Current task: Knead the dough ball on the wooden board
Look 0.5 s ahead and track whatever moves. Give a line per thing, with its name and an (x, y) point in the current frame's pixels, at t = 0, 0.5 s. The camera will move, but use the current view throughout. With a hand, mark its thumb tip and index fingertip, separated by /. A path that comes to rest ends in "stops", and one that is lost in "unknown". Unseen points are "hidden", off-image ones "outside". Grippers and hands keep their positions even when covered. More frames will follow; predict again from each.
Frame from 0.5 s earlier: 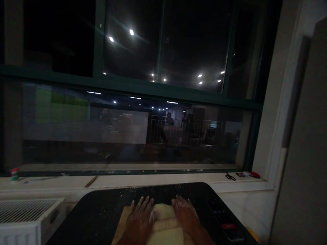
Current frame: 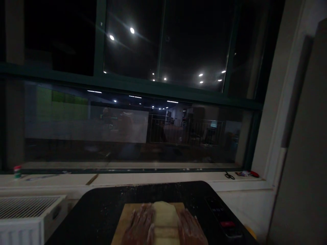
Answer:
right hand: (179, 226)/(177, 216) (174, 210)/(172, 201)

